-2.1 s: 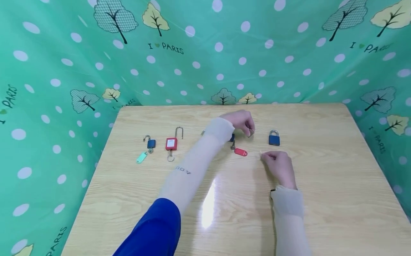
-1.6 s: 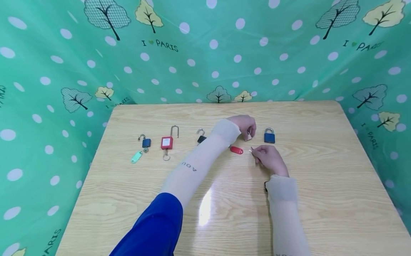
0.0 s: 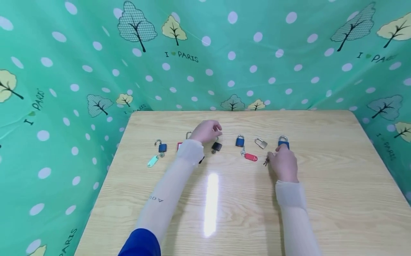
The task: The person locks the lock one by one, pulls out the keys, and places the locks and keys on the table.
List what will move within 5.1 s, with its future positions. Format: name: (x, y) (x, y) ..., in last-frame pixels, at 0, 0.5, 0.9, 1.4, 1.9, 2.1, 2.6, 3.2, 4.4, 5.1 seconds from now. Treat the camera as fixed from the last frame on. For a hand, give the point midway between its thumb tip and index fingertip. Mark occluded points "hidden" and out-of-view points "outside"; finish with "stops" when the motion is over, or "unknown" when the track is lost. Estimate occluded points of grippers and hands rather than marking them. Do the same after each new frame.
black padlock: (217, 145) (216, 146) (215, 148) (216, 140) (220, 136) (221, 137) (222, 136) (221, 137) (225, 138) (223, 140)
small silver keys: (214, 151) (214, 151) (215, 154) (217, 149) (219, 145) (220, 145) (220, 145) hidden hidden hidden
left hand: (220, 134) (216, 141) (216, 147) (218, 140) (215, 126) (216, 126) (220, 123) (221, 126) (226, 131) (225, 134)
right hand: (271, 153) (237, 151) (220, 150) (216, 144) (219, 140) (218, 140) (218, 137) (220, 137) (223, 137) (223, 140)

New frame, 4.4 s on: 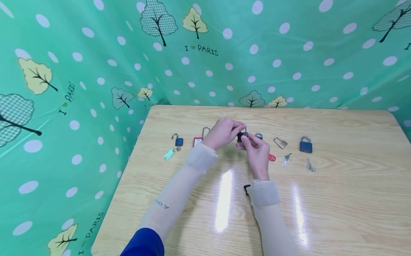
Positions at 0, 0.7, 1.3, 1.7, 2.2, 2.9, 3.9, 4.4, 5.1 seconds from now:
black padlock: (242, 136) (240, 138) (242, 136) (245, 136) (245, 134) (244, 136) (237, 133) (236, 133) (231, 132)
left hand: (243, 129) (243, 132) (243, 130) (247, 129) (248, 126) (244, 129) (240, 136) (237, 135) (233, 133)
right hand: (241, 134) (240, 137) (241, 135) (244, 134) (244, 132) (242, 133) (237, 137) (237, 139) (238, 148)

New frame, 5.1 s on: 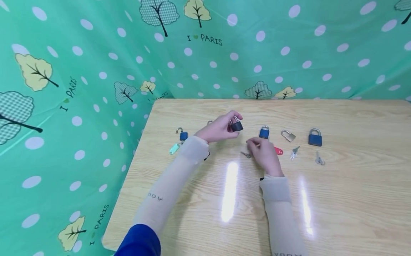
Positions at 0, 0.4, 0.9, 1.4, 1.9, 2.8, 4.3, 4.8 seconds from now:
black padlock: (237, 125) (241, 127) (243, 129) (246, 127) (242, 129) (233, 137) (235, 140) (235, 140)
key on a metal ring: hidden hidden hidden hidden hidden (202, 149) (213, 143) (210, 145)
left hand: (238, 126) (244, 127) (243, 119) (245, 119) (242, 122) (208, 121) (205, 119) (205, 108)
right hand: (243, 141) (240, 129) (242, 128) (244, 124) (240, 127) (237, 138) (208, 131) (206, 132)

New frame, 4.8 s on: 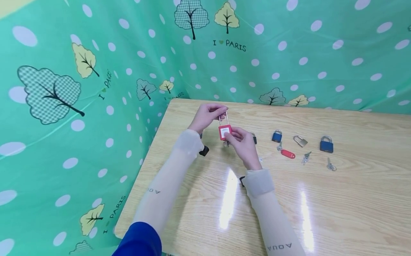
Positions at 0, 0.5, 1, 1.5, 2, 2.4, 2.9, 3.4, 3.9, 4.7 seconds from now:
red padlock: (225, 132) (227, 134) (229, 135) (234, 135) (235, 134) (232, 137) (230, 138) (229, 137) (229, 132) (230, 131)
key on a metal ring: (226, 144) (228, 145) (229, 146) (234, 147) (236, 146) (233, 148) (232, 149) (230, 145) (229, 141) (232, 142)
left hand: (225, 108) (227, 109) (230, 111) (231, 114) (232, 118) (230, 122) (229, 124) (232, 129) (229, 125) (228, 119)
right hand: (224, 130) (225, 131) (228, 132) (232, 132) (233, 131) (231, 134) (229, 135) (227, 138) (226, 143) (227, 149)

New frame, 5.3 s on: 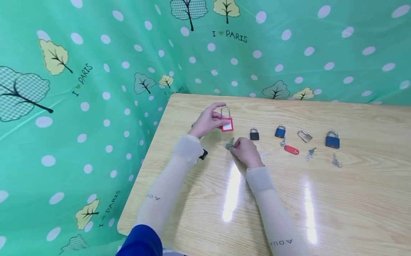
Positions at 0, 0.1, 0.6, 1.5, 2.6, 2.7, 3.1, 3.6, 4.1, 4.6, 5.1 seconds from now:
red padlock: (227, 124) (227, 124) (221, 131) (224, 129) stops
small blue padlock: (195, 126) (195, 126) (195, 126) (199, 132) (206, 125) (207, 124) (210, 124) (211, 126) (212, 125) (213, 124) (215, 123)
key with green tag: hidden hidden hidden (191, 141) (204, 140) hidden hidden hidden hidden hidden hidden
left hand: (226, 113) (226, 113) (222, 120) (197, 124) (206, 126) (208, 125) (201, 118) (204, 116) (208, 112) (209, 112) (212, 115)
right hand: (231, 149) (232, 149) (228, 148) (217, 153) (202, 133) (202, 131) (205, 128) (204, 131) (206, 130) (208, 129) (209, 127)

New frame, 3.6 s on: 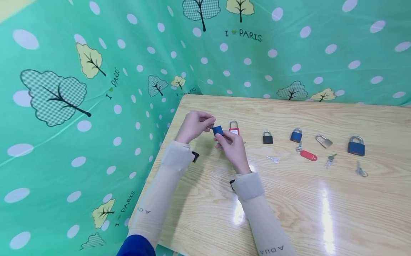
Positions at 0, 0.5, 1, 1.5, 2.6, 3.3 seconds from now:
left hand: (213, 119) (217, 115) (218, 115) (221, 118) (215, 116) unknown

